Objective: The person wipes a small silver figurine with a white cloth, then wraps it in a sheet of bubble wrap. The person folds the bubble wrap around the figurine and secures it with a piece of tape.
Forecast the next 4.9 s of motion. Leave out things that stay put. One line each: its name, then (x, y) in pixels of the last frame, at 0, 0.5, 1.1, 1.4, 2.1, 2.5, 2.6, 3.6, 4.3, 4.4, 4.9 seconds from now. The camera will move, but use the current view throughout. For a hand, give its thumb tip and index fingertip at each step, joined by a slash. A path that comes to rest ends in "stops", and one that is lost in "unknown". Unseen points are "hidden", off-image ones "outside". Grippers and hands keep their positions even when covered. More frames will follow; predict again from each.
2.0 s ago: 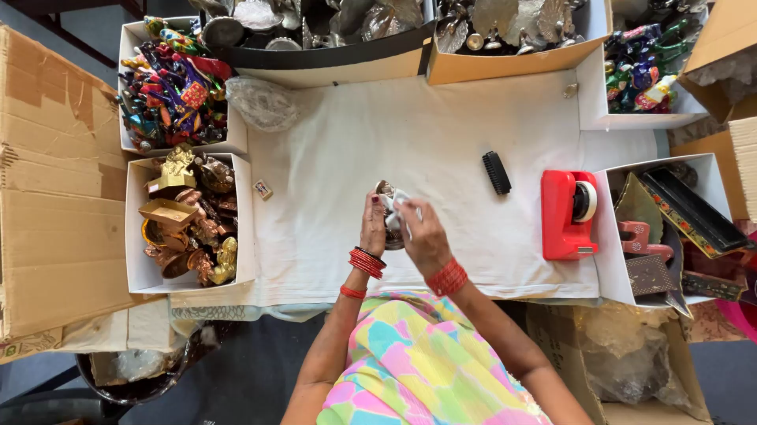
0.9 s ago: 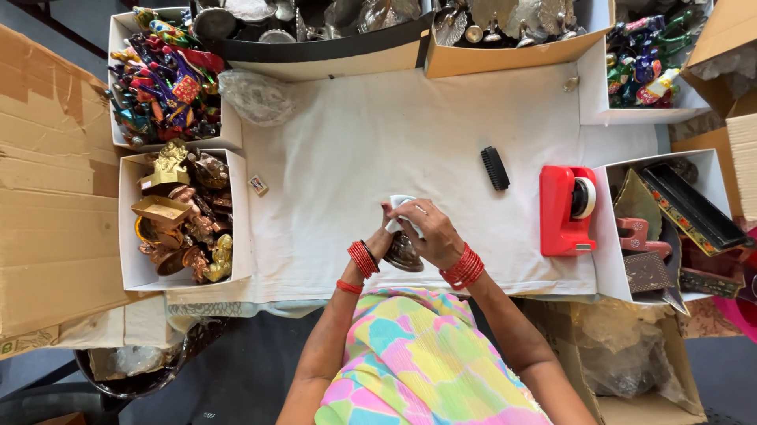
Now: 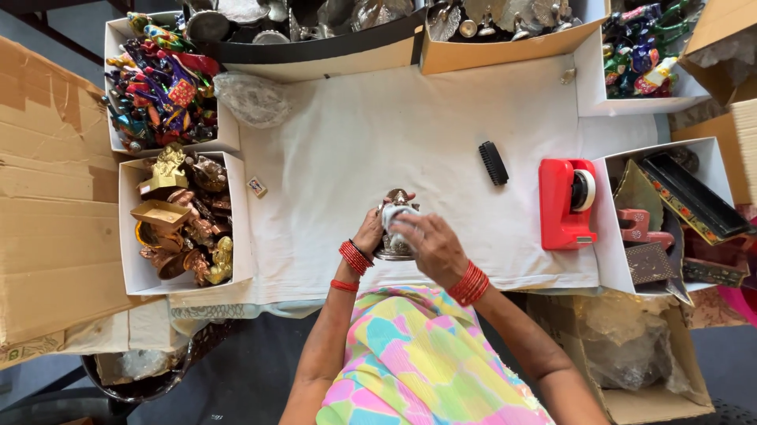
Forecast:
small silver figurine: (396, 228) (392, 232) (406, 242) (380, 214) (389, 216) (395, 228) (397, 232) (403, 249) (402, 252) (402, 249) (388, 218)
white wiping cloth: (397, 220) (403, 214) (412, 208) (413, 232) (422, 226) (424, 204) (425, 206) (416, 209) (408, 215) (412, 204) (419, 232)
left hand: (384, 205)/(407, 200) (381, 200)/(403, 204) (399, 211)/(412, 214) (360, 184)/(386, 179) (373, 186)/(395, 180) (388, 198)/(407, 193) (395, 205)/(408, 196) (412, 227)/(416, 229) (411, 232)/(412, 231) (413, 226)/(416, 229) (375, 191)/(396, 193)
right hand: (412, 237)/(395, 225) (416, 225)/(406, 212) (421, 214)/(416, 201) (419, 238)/(411, 226) (429, 230)/(423, 220) (430, 211)/(423, 199) (431, 211)/(424, 199) (434, 223)/(414, 214) (426, 234)/(404, 224) (434, 212)/(414, 204) (424, 240)/(421, 231)

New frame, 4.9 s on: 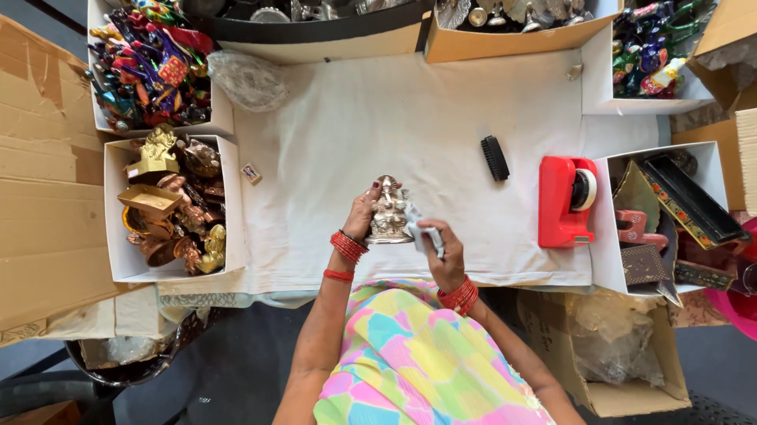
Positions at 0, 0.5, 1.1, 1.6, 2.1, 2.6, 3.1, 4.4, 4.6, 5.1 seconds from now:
small silver figurine: (388, 211) (384, 209) (386, 202) (399, 181) (408, 173) (403, 177) (405, 179) (398, 188) (394, 193) (405, 185)
white wiping cloth: (420, 227) (416, 223) (420, 219) (431, 190) (437, 180) (427, 180) (420, 184) (401, 187) (391, 179) (407, 203)
left hand: (376, 184)/(397, 186) (367, 181)/(390, 181) (369, 173)/(389, 172) (384, 152)/(401, 150) (396, 143)/(409, 141) (390, 149)/(402, 147) (396, 153)/(405, 153) (406, 209)/(381, 196) stops
right hand: (424, 235)/(422, 226) (419, 231)/(416, 221) (422, 232)/(417, 224) (436, 205)/(428, 198) (440, 193)/(437, 186) (435, 195)/(427, 190) (428, 198)/(420, 185) (414, 205)/(400, 179) (404, 183)/(391, 166) (419, 208)/(401, 194)

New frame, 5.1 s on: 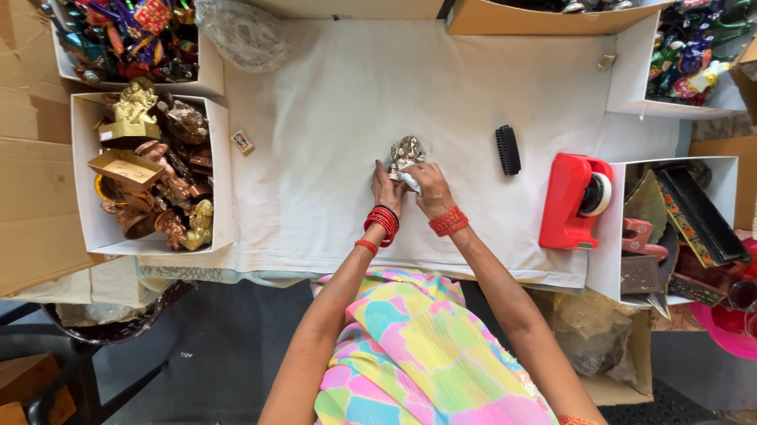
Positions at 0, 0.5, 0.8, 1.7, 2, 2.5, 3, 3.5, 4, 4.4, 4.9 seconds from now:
white wiping cloth: (408, 179) (375, 163) (404, 173) (438, 189) (432, 168) (437, 199) (436, 190) (521, 202) (525, 208) stops
left hand: (405, 182)/(376, 160) (403, 172)/(357, 160) (414, 186)/(367, 162) (418, 180)/(391, 153) (429, 197)/(390, 149) (425, 199)/(393, 156) (412, 173)/(397, 158) (414, 171)/(395, 158) stops
right hand: (421, 186)/(403, 169) (383, 166)/(368, 158) (417, 187)/(403, 172) (450, 204)/(429, 190) (441, 188)/(428, 167) (445, 222)/(424, 204) (434, 212)/(423, 182) (525, 223)/(555, 220) (590, 304)/(616, 326) (561, 292)/(572, 302) (617, 322)/(604, 321)

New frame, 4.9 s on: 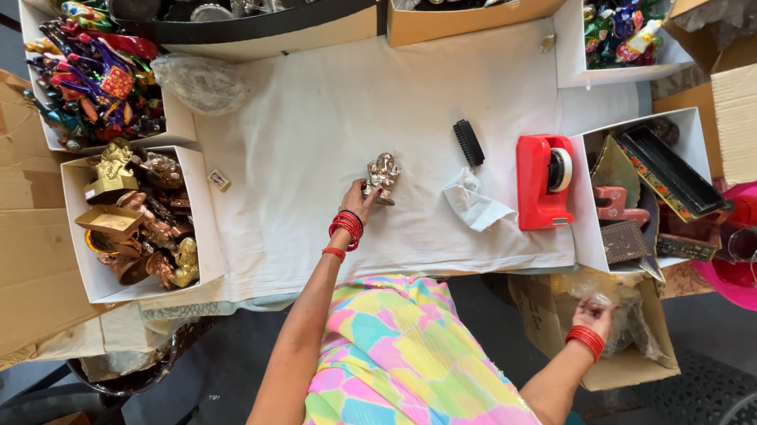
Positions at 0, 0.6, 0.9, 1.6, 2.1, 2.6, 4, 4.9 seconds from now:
clear plastic bubble wrap sheet: (595, 295) (581, 286) (531, 276) (441, 213) (401, 148) (392, 138) (379, 140) (362, 169)
left hand: (380, 187)/(364, 180) (469, 239)/(477, 226) (485, 276)/(516, 239) (420, 198)/(424, 196) (396, 175)/(361, 142) (348, 140)/(344, 136) (408, 176)/(351, 138) (376, 148)/(366, 135)
right hand: (620, 303)/(607, 304) (596, 284)/(592, 282) (514, 257)/(509, 259) (454, 223)/(487, 187) (430, 138)/(424, 130) (451, 116)/(441, 121) (426, 127)/(398, 118) (403, 135)/(405, 122)

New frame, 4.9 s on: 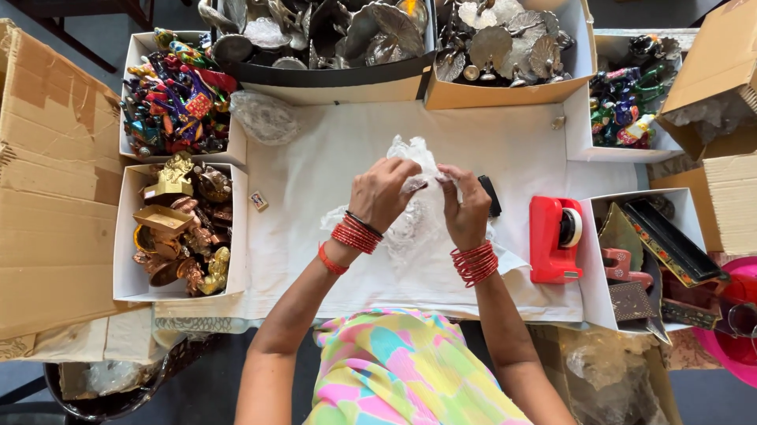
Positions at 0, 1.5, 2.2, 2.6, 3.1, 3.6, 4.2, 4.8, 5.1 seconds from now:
clear plastic bubble wrap sheet: (405, 201) (337, 179) (382, 194) (394, 193) (411, 176) (412, 161) (398, 163) (394, 174) (411, 198)
left hand: (419, 184)/(413, 171) (400, 175)/(404, 169) (338, 155)/(341, 150) (361, 168)/(368, 157) (403, 194)/(399, 166) (399, 168)/(396, 167) (416, 183)/(406, 159) (401, 192)/(405, 178) (409, 192)/(411, 181)
right hand: (444, 176)/(447, 165) (454, 184)/(466, 141) (434, 197)/(429, 189) (426, 185)/(422, 188) (435, 184)/(434, 180) (456, 167)/(458, 167) (437, 180)/(454, 168) (442, 186)/(457, 190) (442, 188)/(454, 185)

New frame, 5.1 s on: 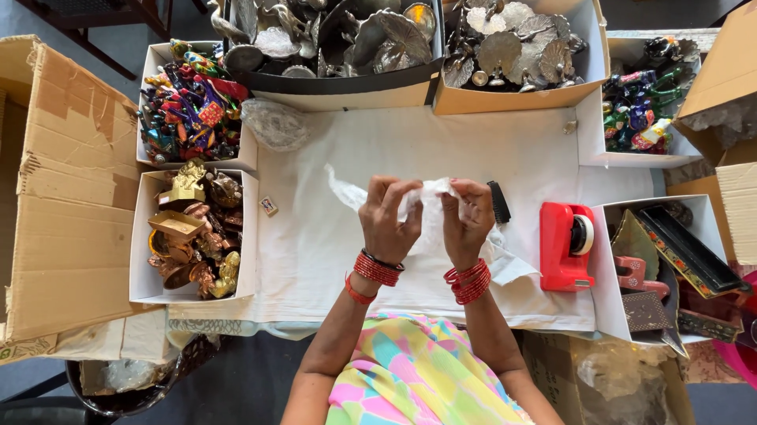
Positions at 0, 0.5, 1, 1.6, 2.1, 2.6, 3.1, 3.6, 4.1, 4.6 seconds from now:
clear plastic bubble wrap sheet: (416, 203) (401, 191) (413, 209) (405, 203) (388, 188) (392, 205) (408, 204) (418, 228) (388, 197) (382, 215)
left hand: (415, 197)/(416, 186) (430, 203)/(418, 189) (423, 199)/(408, 192) (415, 198)/(400, 196) (381, 210)/(368, 210) (398, 204)/(390, 179) (414, 209)/(414, 190) (408, 196)/(409, 203) (406, 193)/(409, 198) (406, 194)/(408, 196)
right hand: (448, 193)/(460, 190) (440, 193)/(448, 190) (443, 199)/(451, 197) (430, 207)/(435, 200) (486, 187)/(480, 183) (427, 202)/(431, 194) (435, 194)/(435, 190) (439, 191)/(431, 196) (437, 190)/(444, 176) (434, 206)/(438, 197)

